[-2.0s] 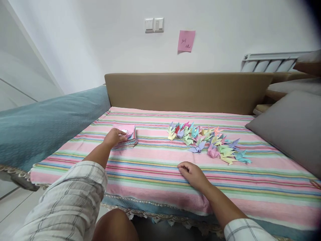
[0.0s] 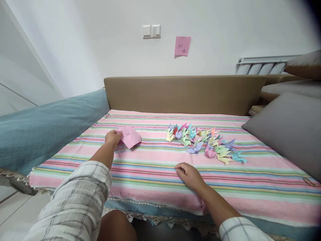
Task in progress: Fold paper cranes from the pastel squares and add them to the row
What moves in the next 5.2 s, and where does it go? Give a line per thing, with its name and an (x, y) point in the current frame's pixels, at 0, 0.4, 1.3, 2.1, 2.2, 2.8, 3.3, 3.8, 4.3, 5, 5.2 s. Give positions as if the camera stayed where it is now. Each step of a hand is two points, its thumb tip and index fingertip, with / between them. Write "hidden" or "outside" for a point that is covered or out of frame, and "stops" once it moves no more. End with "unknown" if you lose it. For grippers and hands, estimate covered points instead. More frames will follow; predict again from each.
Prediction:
pink origami paper square: (130, 137) (133, 137) (130, 129) (138, 141) (139, 141) (165, 155) (175, 174) (174, 174) (175, 173) (172, 168) (173, 168)
left hand: (123, 134)/(122, 133) (126, 135)/(125, 134) (123, 129)/(123, 129) (133, 143)/(133, 142) (132, 141)/(132, 142) (159, 163)/(161, 163) (169, 186)/(172, 177) (158, 181)/(159, 174) (157, 174)/(159, 173) (157, 175)/(154, 175) (157, 170)/(154, 173)
right hand: (178, 170)/(175, 169) (178, 170)/(174, 170) (178, 171)/(174, 170) (178, 171)/(175, 170) (178, 171)/(175, 170) (181, 172)/(179, 165) (189, 177)/(181, 174) (192, 178)/(187, 174) (193, 179)/(189, 176) (191, 176)/(189, 178) (190, 173)/(191, 179)

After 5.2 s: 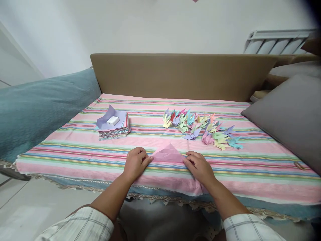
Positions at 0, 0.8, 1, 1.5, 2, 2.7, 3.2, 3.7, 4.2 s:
pink origami paper square: (168, 155) (167, 153) (166, 153) (167, 153) (169, 154) (169, 154) (168, 160) (168, 165) (166, 159)
left hand: (152, 157)/(149, 160) (172, 184)/(174, 165) (172, 184)/(174, 165) (167, 184)/(170, 166) (154, 166)/(154, 163) (152, 159)/(153, 159) (147, 160)/(153, 163) (158, 167)/(161, 163) (168, 179)/(170, 178)
right hand: (185, 159)/(185, 164) (184, 157)/(186, 158) (179, 165)/(176, 157) (179, 169)/(176, 159) (189, 164)/(185, 158) (186, 163)/(184, 160) (191, 170)/(179, 165) (182, 167)/(179, 163) (179, 177)/(178, 163)

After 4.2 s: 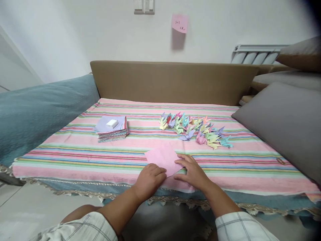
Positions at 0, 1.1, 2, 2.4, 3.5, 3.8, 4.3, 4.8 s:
pink origami paper square: (164, 159) (167, 157) (166, 162) (166, 155) stops
left hand: (165, 178)/(167, 177) (153, 162)/(154, 163) (147, 161)/(151, 156) (151, 162)/(148, 160) (166, 178)/(167, 167) (166, 179)/(168, 169) (166, 180)/(167, 169) (156, 170)/(155, 170)
right hand: (175, 176)/(175, 163) (178, 169)/(177, 169) (184, 164)/(179, 160) (181, 163)/(181, 161) (182, 158)/(182, 152) (176, 163)/(174, 157) (173, 167)/(170, 156) (184, 160)/(181, 153)

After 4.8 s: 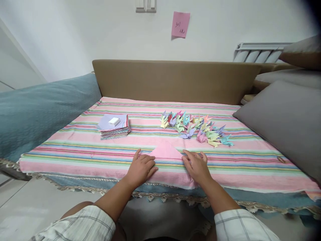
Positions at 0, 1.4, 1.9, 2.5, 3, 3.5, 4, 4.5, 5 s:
pink origami paper square: (167, 151) (168, 158) (168, 151) (163, 152) (160, 150) (160, 151) (162, 156) (162, 157) (165, 152)
left hand: (157, 167)/(156, 166) (150, 160)/(153, 157) (151, 154)/(149, 158) (149, 149)/(146, 154) (151, 150)/(150, 155) (156, 159)/(154, 155) (159, 167)/(159, 159) (159, 169)/(160, 160) (162, 169)/(159, 162)
right hand: (185, 157)/(182, 151) (186, 161)/(181, 158) (187, 155)/(186, 153) (180, 155)/(178, 149) (164, 161)/(161, 155) (164, 160)/(161, 154) (164, 160)/(162, 154) (165, 160)/(162, 154) (163, 163)/(161, 156)

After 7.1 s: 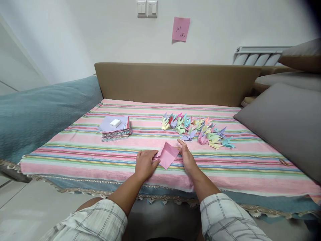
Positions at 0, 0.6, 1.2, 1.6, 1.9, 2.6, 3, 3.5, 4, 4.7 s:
pink origami paper square: (168, 155) (166, 157) (165, 158) (166, 157) (167, 159) (166, 161) (165, 158) (163, 157) stops
left hand: (158, 160)/(159, 152) (158, 160)/(159, 152) (159, 160)/(160, 152) (160, 164)/(163, 154) (162, 167)/(166, 158) (168, 180)/(168, 162) (160, 164)/(164, 162) (155, 160)/(160, 157) (151, 158)/(155, 153) (152, 158)/(155, 154)
right hand: (185, 145)/(178, 138) (179, 148)/(172, 142) (176, 150)/(169, 145) (175, 151)/(167, 151) (172, 152)/(166, 152) (169, 159)/(167, 158) (168, 161)/(167, 161) (169, 160)/(166, 156) stops

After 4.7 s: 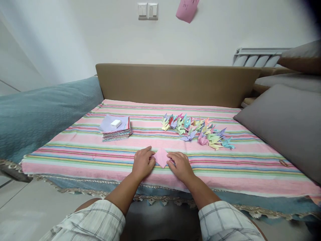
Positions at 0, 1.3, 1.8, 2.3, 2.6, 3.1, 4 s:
pink origami paper square: (161, 158) (163, 158) (162, 159) (162, 159) (162, 158) (163, 158) (167, 156)
left hand: (152, 158)/(155, 154) (157, 159)/(160, 158) (158, 160)/(162, 159) (166, 172)/(163, 161) (165, 166)/(165, 162) (165, 165)/(166, 157) (169, 166)/(167, 153)
right hand: (168, 161)/(166, 156) (167, 161)/(166, 156) (167, 161)/(165, 156) (167, 161)/(165, 156) (167, 161)/(165, 156) (168, 161)/(166, 156) (176, 159)/(172, 149)

